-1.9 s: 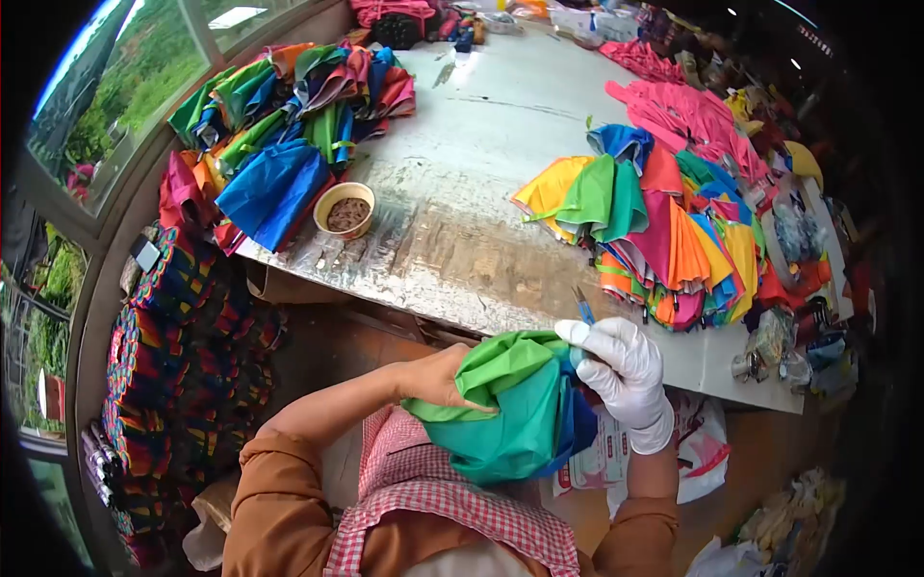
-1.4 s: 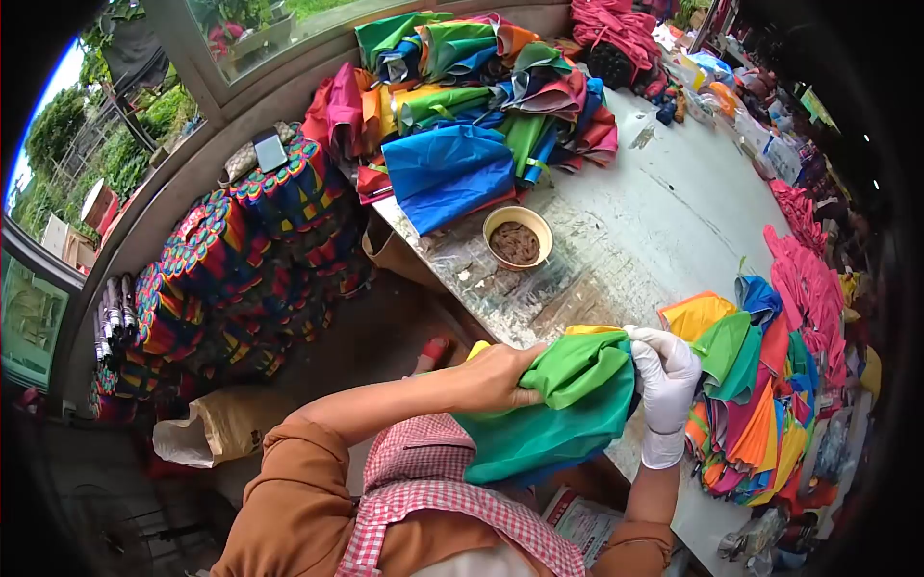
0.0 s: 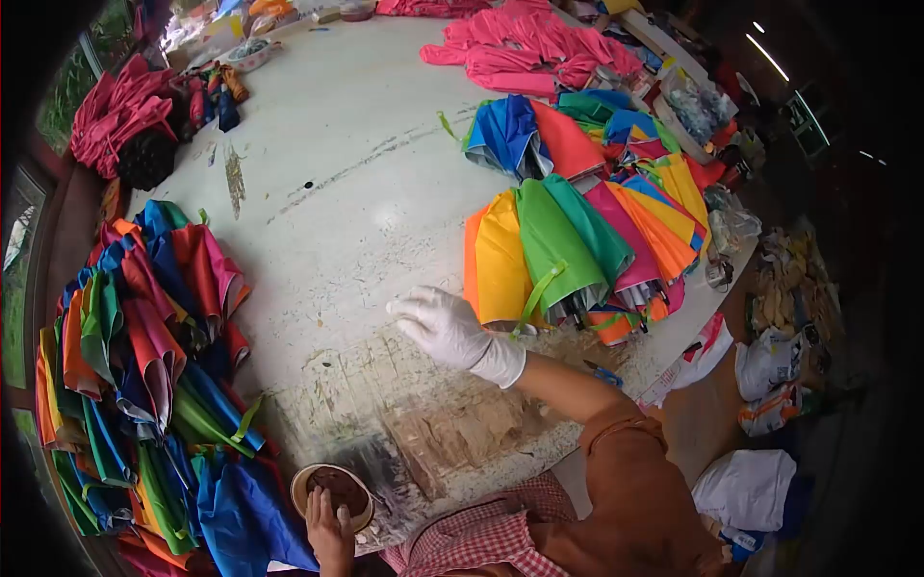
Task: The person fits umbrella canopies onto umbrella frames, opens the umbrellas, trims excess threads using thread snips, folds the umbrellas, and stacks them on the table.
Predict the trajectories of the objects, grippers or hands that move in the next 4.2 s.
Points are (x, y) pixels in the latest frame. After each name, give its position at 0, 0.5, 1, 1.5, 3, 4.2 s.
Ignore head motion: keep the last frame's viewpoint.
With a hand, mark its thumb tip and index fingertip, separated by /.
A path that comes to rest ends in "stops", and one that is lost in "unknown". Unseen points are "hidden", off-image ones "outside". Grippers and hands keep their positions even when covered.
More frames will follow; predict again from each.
rainbow folding umbrella: (531, 140) (524, 130) (308, 329) outside (506, 561) (488, 501)
blue thread snips: (603, 374) (603, 374) (603, 374) (603, 374) (593, 366) (558, 490)
left hand: (332, 511)/(324, 497) (346, 469)/(332, 457) (249, 378)/(284, 318) outside outside/(568, 569) (565, 529)/(552, 523)
right hand: (411, 318)/(406, 309) (525, 159)/(524, 165) (457, 441)/(459, 431) outside (613, 421)/(616, 399) (585, 527)/(584, 522)

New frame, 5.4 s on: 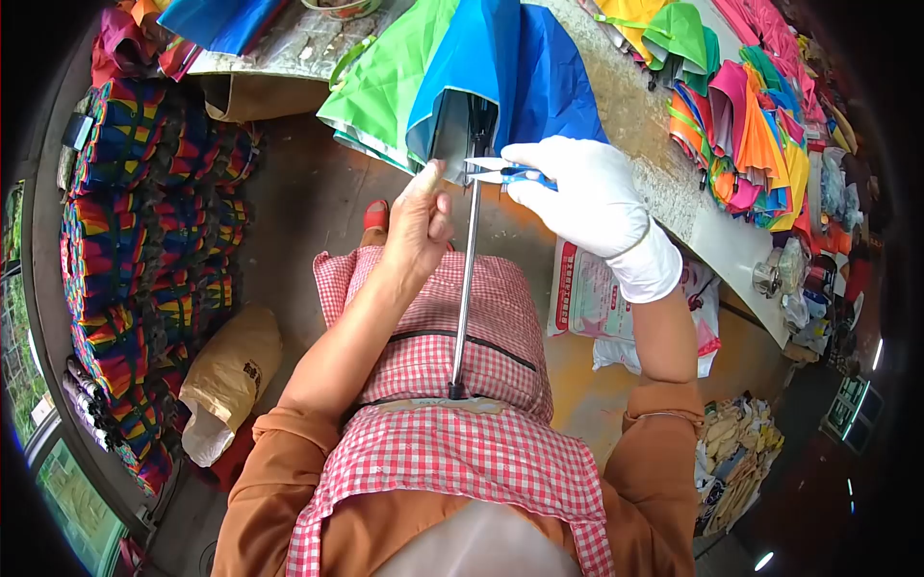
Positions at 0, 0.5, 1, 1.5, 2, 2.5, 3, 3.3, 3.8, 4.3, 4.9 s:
rainbow folding umbrella: (465, 89) (442, 87) (435, 89) (425, 90) (428, 91) (432, 87) (471, 85) (467, 79) (480, 59) hidden hidden
blue thread snips: (508, 173) (455, 161) (463, 164) (458, 159) (449, 163) (479, 158) (630, 150) (628, 158) stops
left hand: (431, 167)/(443, 170) (441, 172)/(444, 176) (427, 188)/(430, 191) (436, 173)/(437, 175) (421, 179)/(423, 182) (462, 215)/(461, 219) (416, 140)/(411, 123) (424, 117)/(407, 105) (401, 202)/(390, 207) unknown
right hand: (522, 191)/(516, 159) (461, 160)/(466, 150) (463, 164)/(468, 151) (461, 160)/(465, 142) (447, 164)/(454, 152) (472, 167)/(468, 152) (631, 150)/(641, 145) (500, 236)/(487, 218) (452, 176)/(420, 184) (481, 146)/(497, 120) (570, 167)/(585, 150)

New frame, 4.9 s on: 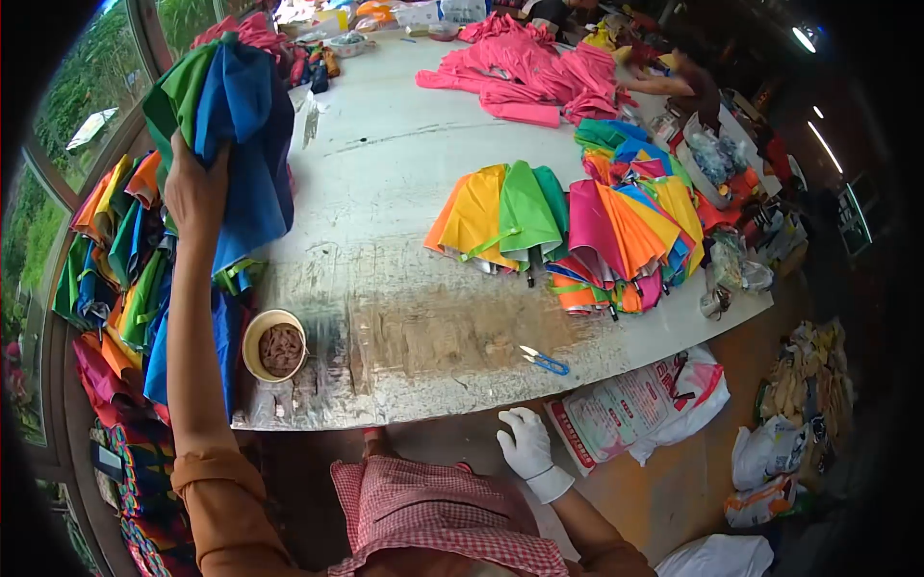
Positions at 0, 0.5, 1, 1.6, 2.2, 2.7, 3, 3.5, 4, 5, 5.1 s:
rainbow folding umbrella: (228, 144) (234, 218) (262, 262) stops
rainbow folding umbrella: (498, 216) (498, 216) (504, 215) (354, 145) (174, 144) hidden (29, 233) hidden hidden outside outside
left hand: (227, 147)/(189, 137) (239, 261)/(233, 234) (305, 260)/(309, 253) (401, 194)/(413, 192) (159, 261)/(189, 269) unknown
right hand: (501, 434)/(504, 415) (507, 295)/(517, 286) (514, 271)/(522, 277) (495, 382)/(483, 384) (345, 505)/(319, 480) outside outside (586, 561)/(543, 572) outside/(574, 568) unknown

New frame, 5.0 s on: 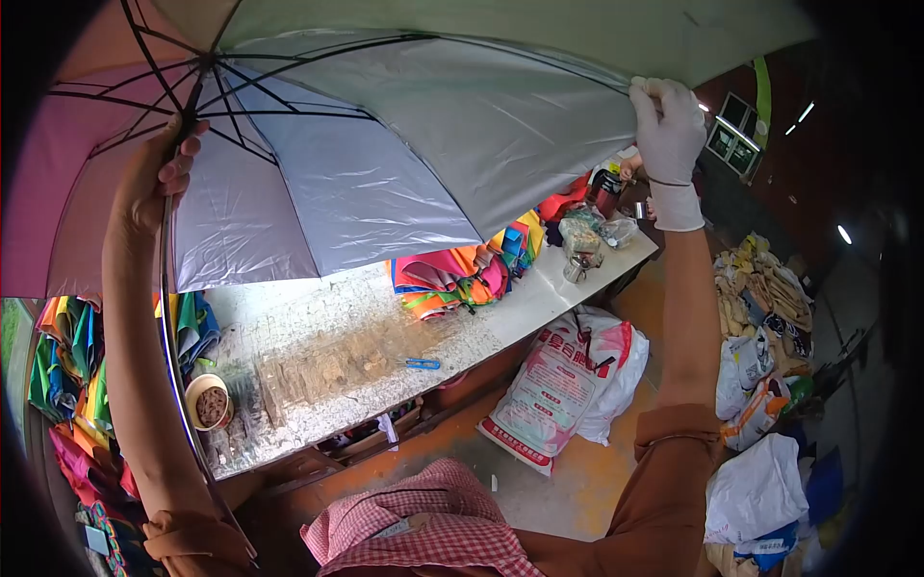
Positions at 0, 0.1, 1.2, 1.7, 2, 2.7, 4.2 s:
rainbow folding umbrella: (274, 115) (266, 122) (218, 265) (331, 402) (327, 405) (328, 404) (344, 391)
left hand: (178, 115)/(201, 124) (173, 117)/(194, 124) (251, 331)/(272, 329) (372, 504)/(380, 503) (378, 513)/(381, 513) (392, 448)/(385, 446) (333, 371)/(320, 367)
right hand: (637, 86)/(645, 78) (646, 81)/(641, 79) (400, 462)/(373, 456) (425, 519)/(419, 525) (434, 420)/(429, 419) (423, 357)/(423, 350) (463, 371)/(465, 346)

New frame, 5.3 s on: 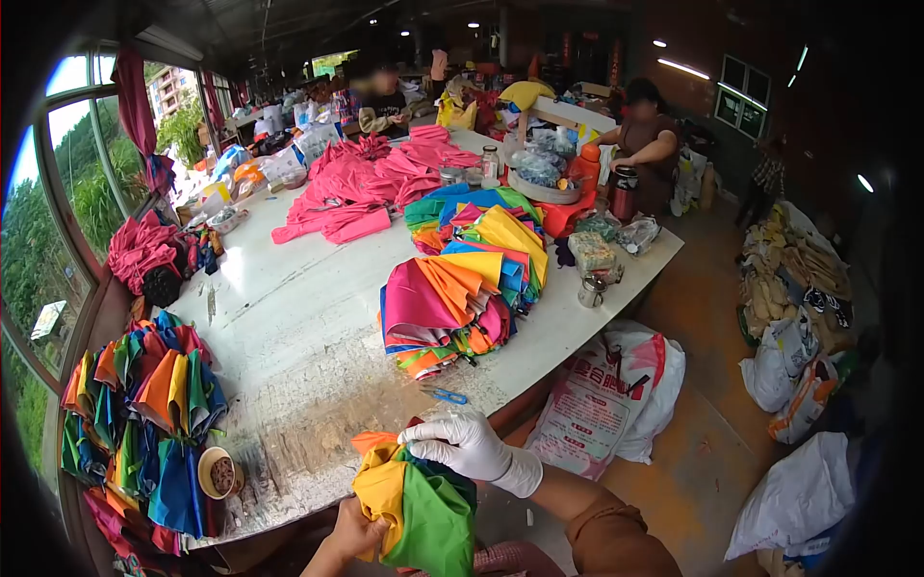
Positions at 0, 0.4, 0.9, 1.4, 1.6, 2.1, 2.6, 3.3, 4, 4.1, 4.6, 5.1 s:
rainbow folding umbrella: (416, 505) (407, 500) (155, 423) (162, 441) (156, 436) (135, 441) stops
rainbow folding umbrella: (440, 296) (440, 296) (440, 296) (440, 296) (440, 296) (440, 296) (443, 294) (420, 292) (137, 436) (123, 399) (121, 414) (31, 388)
left hand: (396, 526)/(391, 496) (385, 518)/(382, 494) (123, 433)/(117, 423) (150, 439)/(138, 427) (145, 441)/(134, 430) (218, 471)/(219, 475) (210, 440)/(209, 442) (214, 459)/(211, 454) (107, 414)/(112, 402) (128, 434)/(127, 424) (139, 460)/(148, 455) unknown
right hand: (418, 459)/(408, 444) (406, 454)/(405, 441) (313, 413)/(308, 406) (208, 475)/(209, 470) (208, 474)/(212, 473) (323, 359)/(324, 353) (468, 324)/(476, 321) (443, 308)/(446, 311) (259, 480)/(244, 457) (236, 486)/(224, 470) (240, 545)/(230, 528) (258, 573)/(231, 557)

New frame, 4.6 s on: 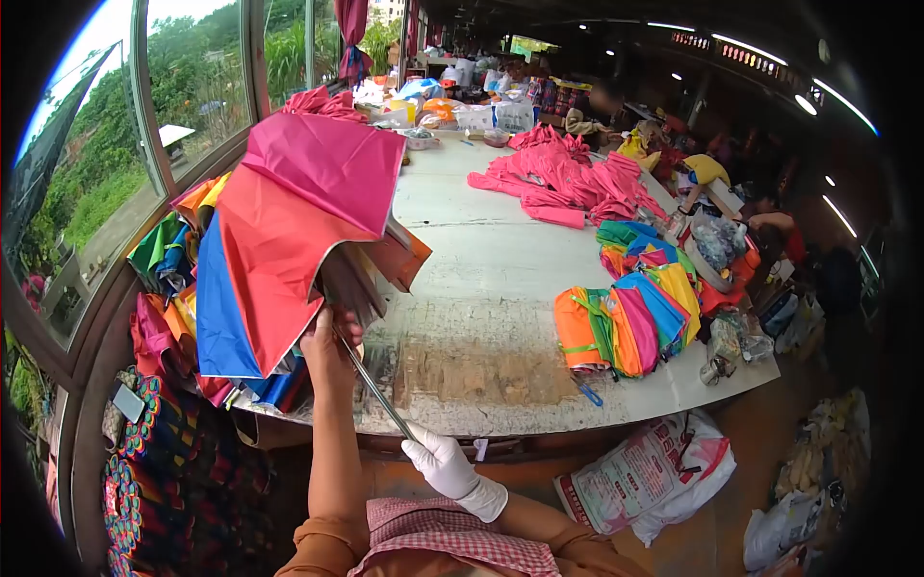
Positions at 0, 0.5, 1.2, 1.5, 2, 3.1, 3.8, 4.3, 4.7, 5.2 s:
rainbow folding umbrella: (303, 245) (229, 138) (452, 256) (422, 284) (495, 400) (468, 405) (470, 406) (446, 411) stops
blue thread snips: (588, 391) (588, 391) (588, 391) (588, 391) (588, 391) (582, 378) (580, 473) (520, 461) stops
left hand: (321, 303)/(334, 304) (166, 163)/(185, 153) (470, 351)/(487, 328) (398, 305)/(415, 288) (500, 485)/(509, 478) (491, 416)/(457, 406) (504, 427)/(495, 420) (474, 470)/(456, 457) (484, 457)/(470, 457) (477, 456)/(466, 454)
right hand: (404, 445)/(397, 422) (491, 483)/(462, 459) (560, 456)/(538, 447) (568, 518)/(538, 517) (595, 415)/(591, 409) (588, 384)/(588, 379) (577, 464)/(567, 458) (524, 471)/(519, 460) (524, 478)/(522, 464) (517, 476)/(518, 463)

